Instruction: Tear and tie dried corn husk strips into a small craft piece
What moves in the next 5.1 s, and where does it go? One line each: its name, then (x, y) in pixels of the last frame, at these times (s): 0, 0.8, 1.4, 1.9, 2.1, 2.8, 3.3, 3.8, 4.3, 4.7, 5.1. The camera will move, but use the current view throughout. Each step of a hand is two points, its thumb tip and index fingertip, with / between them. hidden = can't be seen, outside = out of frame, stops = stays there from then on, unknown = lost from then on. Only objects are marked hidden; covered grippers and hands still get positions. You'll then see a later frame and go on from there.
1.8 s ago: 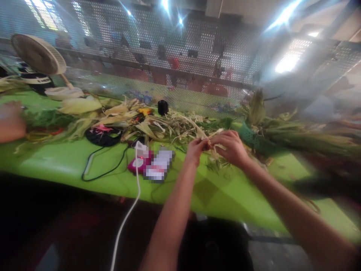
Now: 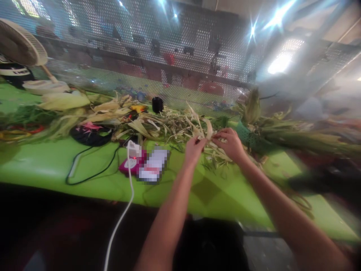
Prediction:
dried corn husk craft piece: (206, 136) (207, 136) (208, 136) (210, 140) (210, 140) (212, 141) stops
left hand: (207, 139)/(206, 143) (215, 140)/(214, 140) (214, 140)/(210, 143) (213, 143)/(210, 147) (214, 143)/(212, 146) (215, 144)/(212, 146) (215, 144)/(211, 147) (215, 143)/(212, 145) (215, 144)/(211, 147) (216, 144)/(212, 147) (216, 145)/(209, 149)
right hand: (213, 139)/(213, 138) (213, 128)/(206, 132) (212, 129)/(213, 131) (221, 131)/(218, 128) (218, 137)/(217, 136) (222, 139)/(222, 143) (215, 143)/(215, 145) (222, 138)/(223, 144) (216, 144)/(217, 147) (217, 142)/(217, 145) (219, 143)/(219, 148)

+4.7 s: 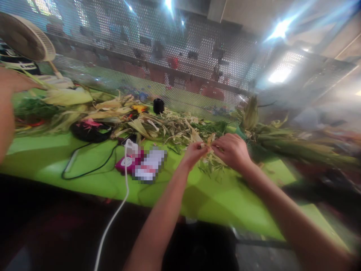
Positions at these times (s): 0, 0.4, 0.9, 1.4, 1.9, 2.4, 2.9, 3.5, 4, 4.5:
dried corn husk craft piece: (208, 146) (208, 146) (208, 147) (208, 146) (207, 149) (204, 148) (203, 147) (204, 148) (203, 146) (200, 142)
left hand: (212, 148)/(209, 150) (212, 149)/(205, 152) (211, 149)/(204, 152) (213, 149)/(205, 153) (209, 151)/(205, 155) (209, 153)/(209, 154) (211, 157)/(212, 156) (211, 152)/(209, 155) (211, 151)/(210, 154) (200, 137)/(199, 140)
right hand: (214, 146)/(213, 148) (215, 147)/(216, 151) (213, 151)/(213, 154) (216, 146)/(217, 151) (214, 149)/(214, 152) (209, 150)/(209, 150) (207, 151)/(205, 149) (212, 148)/(204, 143) (211, 147)/(206, 145) (207, 154)/(206, 153)

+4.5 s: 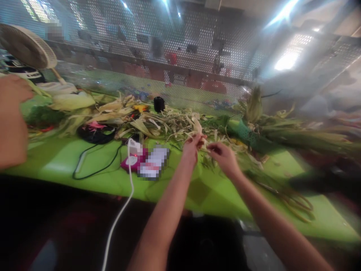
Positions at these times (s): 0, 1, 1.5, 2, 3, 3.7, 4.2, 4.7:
dried corn husk craft piece: (201, 139) (203, 138) (208, 136) (204, 135) (206, 135) (207, 136) (211, 135) (200, 135)
left hand: (201, 134)/(201, 136) (204, 134)/(202, 137) (213, 141)/(210, 141) (217, 146)/(215, 145) (206, 135)/(207, 138) (209, 135)/(206, 142) (212, 141)/(209, 145) (202, 135)/(200, 136)
right hand: (208, 150)/(208, 149) (205, 161)/(206, 156) (211, 134)/(212, 136) (203, 135)/(203, 134) (209, 141)/(215, 147) (214, 136)/(214, 139) (211, 129)/(215, 133) (205, 146)/(207, 144)

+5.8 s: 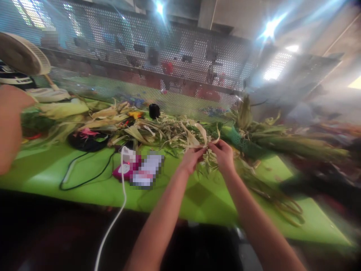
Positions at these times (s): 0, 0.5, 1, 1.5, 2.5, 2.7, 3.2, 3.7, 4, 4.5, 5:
left hand: (210, 148)/(208, 148) (210, 150)/(208, 150) (210, 151)/(209, 150) (209, 151)/(208, 152) (209, 149)/(207, 150) (207, 146)/(204, 147) (209, 147)/(205, 147) (207, 146)/(204, 149) (207, 148)/(204, 147) (204, 144)/(200, 144) (202, 145)/(199, 147)
right hand: (209, 144)/(210, 145) (210, 144)/(212, 144) (210, 142)/(212, 144) (212, 139)/(216, 128) (210, 132)/(211, 128) (210, 138)/(212, 140) (208, 140)/(211, 143) (207, 141)/(208, 144) (208, 147)/(209, 149) (206, 148)/(208, 150) (203, 153)/(203, 153)

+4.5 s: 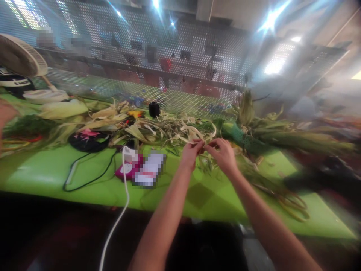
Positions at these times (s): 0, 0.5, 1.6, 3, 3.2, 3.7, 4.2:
dried corn husk craft piece: (203, 141) (200, 143) (197, 142) (208, 143) stops
left hand: (206, 141)/(202, 141) (204, 143)/(201, 145) (203, 142)/(198, 143) (212, 148)/(210, 149) stops
right hand: (208, 145)/(210, 147) (205, 150)/(205, 150) (202, 152)/(204, 156) (210, 146)/(214, 146) (212, 145)/(214, 146) (211, 140)/(214, 139) (212, 138)/(215, 138)

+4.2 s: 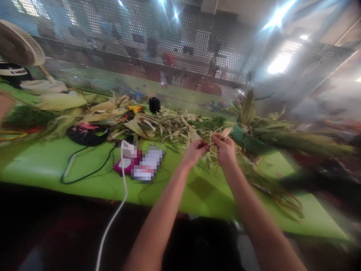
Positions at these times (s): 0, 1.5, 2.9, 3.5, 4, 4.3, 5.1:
dried corn husk craft piece: (210, 140) (204, 137) (202, 136) (203, 135) (202, 135) (202, 136) (206, 139)
left hand: (212, 147)/(209, 147) (204, 142)/(202, 140) (206, 143)/(204, 140) (204, 139)/(204, 139) (205, 140)/(203, 142) (206, 142)/(204, 143) (211, 146)/(209, 146)
right hand: (212, 136)/(214, 136) (205, 140)/(206, 141) (208, 138)/(207, 139) (208, 138)/(209, 140) (211, 143)/(207, 137) (215, 148)/(206, 138) (209, 142)/(209, 144)

